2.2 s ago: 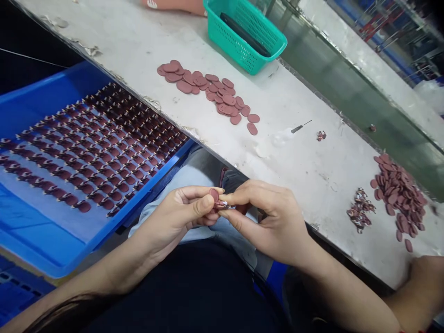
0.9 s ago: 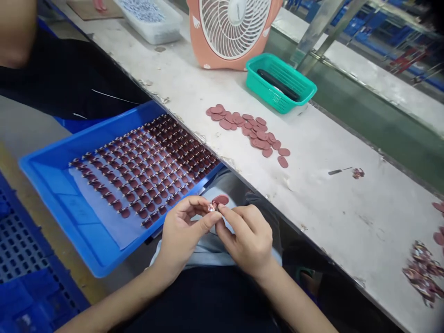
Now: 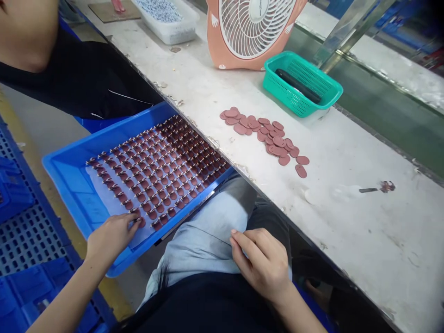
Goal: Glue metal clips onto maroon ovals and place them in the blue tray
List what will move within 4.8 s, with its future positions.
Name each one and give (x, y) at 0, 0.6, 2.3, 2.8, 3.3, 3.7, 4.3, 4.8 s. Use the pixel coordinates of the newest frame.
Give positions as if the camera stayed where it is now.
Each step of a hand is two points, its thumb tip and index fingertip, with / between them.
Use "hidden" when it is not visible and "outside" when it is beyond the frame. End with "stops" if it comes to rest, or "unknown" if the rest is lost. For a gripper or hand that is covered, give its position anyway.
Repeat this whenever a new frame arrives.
maroon oval with metal clip: (140, 221) hidden (156, 223) stops
maroon oval: hidden hidden (278, 233) (288, 249) (289, 250) (282, 247) stops
clear glue bottle with needle tip: (347, 192) (336, 192) (410, 300) hidden hidden hidden hidden (409, 327)
left hand: (138, 218)/(144, 217) (273, 157)/(278, 149) (287, 230)/(274, 217) (298, 257)/(285, 232) (302, 260)/(285, 234) (290, 256)/(279, 231) (281, 251)/(275, 229) (283, 254)/(278, 231)
right hand: (236, 239)/(232, 235) (317, 199)/(353, 187) (384, 311)/(376, 264) unknown

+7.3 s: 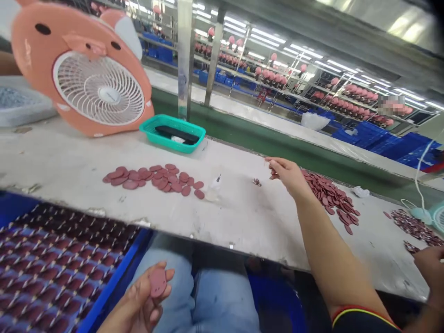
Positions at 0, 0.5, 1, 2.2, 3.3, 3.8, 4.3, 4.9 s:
maroon oval: hidden (152, 319) (155, 320) (153, 318) (147, 332) outside (145, 323) (154, 309)
metal clip: (271, 167) (186, 291) (177, 299) (170, 306) outside hidden hidden (152, 311)
right hand: (267, 162)/(264, 163) (171, 327)/(167, 307) (162, 327)/(154, 315) (159, 326)/(157, 319) outside unknown

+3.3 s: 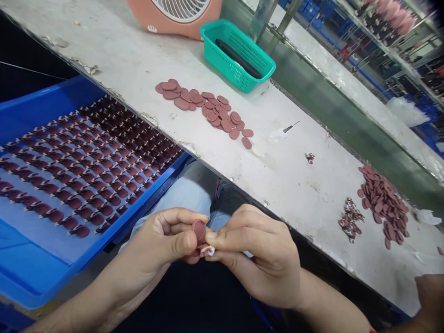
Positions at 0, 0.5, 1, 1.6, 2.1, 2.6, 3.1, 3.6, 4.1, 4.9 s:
maroon oval: (199, 232) (199, 242) (200, 222) (196, 217) (187, 219) (161, 216) (147, 215) (123, 195) (99, 226) (78, 254)
metal clip: (207, 250) hidden hidden (201, 219) (194, 216) (165, 209) (154, 208) (115, 204) (94, 229) (75, 251)
left hand: (203, 234)/(205, 222) (210, 263)/(208, 234) (207, 233)/(206, 218) (200, 210)/(201, 209) (187, 209)/(195, 209) (157, 203)/(165, 209) (141, 203)/(159, 210) (127, 212)/(110, 203) unknown

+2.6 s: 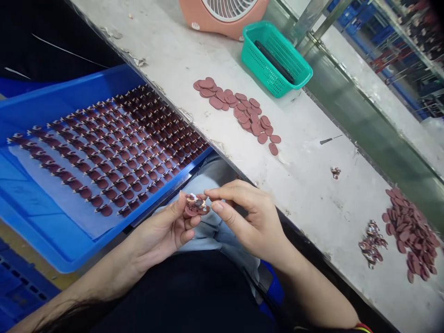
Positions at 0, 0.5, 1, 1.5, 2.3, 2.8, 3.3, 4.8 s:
maroon oval: (192, 208) (186, 206) (161, 183) (130, 208) (102, 230) (102, 230) (102, 230) hidden
metal clip: (199, 203) (191, 200) (153, 191) (125, 210) (100, 227) (100, 227) (100, 227) hidden
maroon oval with metal clip: (17, 139) (17, 139) (17, 139) (17, 139) hidden hidden outside (216, 199)
left hand: (189, 195)/(194, 201) (180, 194)/(190, 202) (162, 199)/(147, 188) unknown
right hand: (213, 206)/(203, 196) (195, 211)/(187, 197) (164, 200)/(158, 189) (189, 199)/(178, 190) (235, 180)/(226, 177) unknown

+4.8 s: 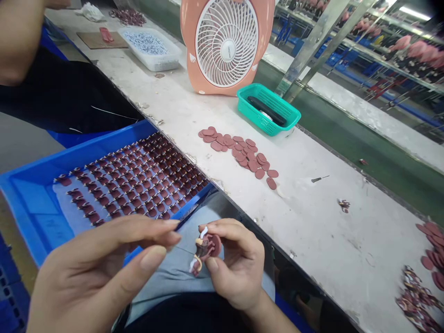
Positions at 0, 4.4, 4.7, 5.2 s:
blue tray lined with rows of ovals: (111, 190) (102, 231) (104, 228) (99, 233)
left hand: (162, 246)/(174, 229) outside outside (25, 261)/(12, 255)
right hand: (199, 260)/(206, 231) (186, 180)/(194, 169) (197, 184)/(200, 176) (196, 186)/(199, 177)

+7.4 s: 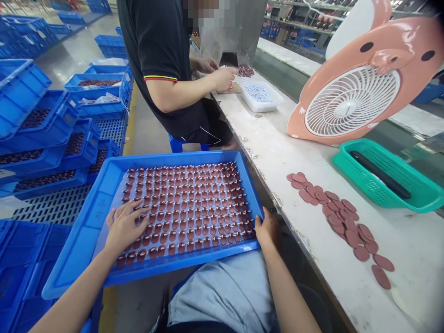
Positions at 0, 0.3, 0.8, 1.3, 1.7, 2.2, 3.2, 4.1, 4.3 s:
left hand: (152, 215)/(154, 209) (170, 214)/(171, 211) (170, 214)/(170, 213) (187, 209)/(188, 209) (195, 208)/(195, 210) (198, 209)/(198, 209) stops

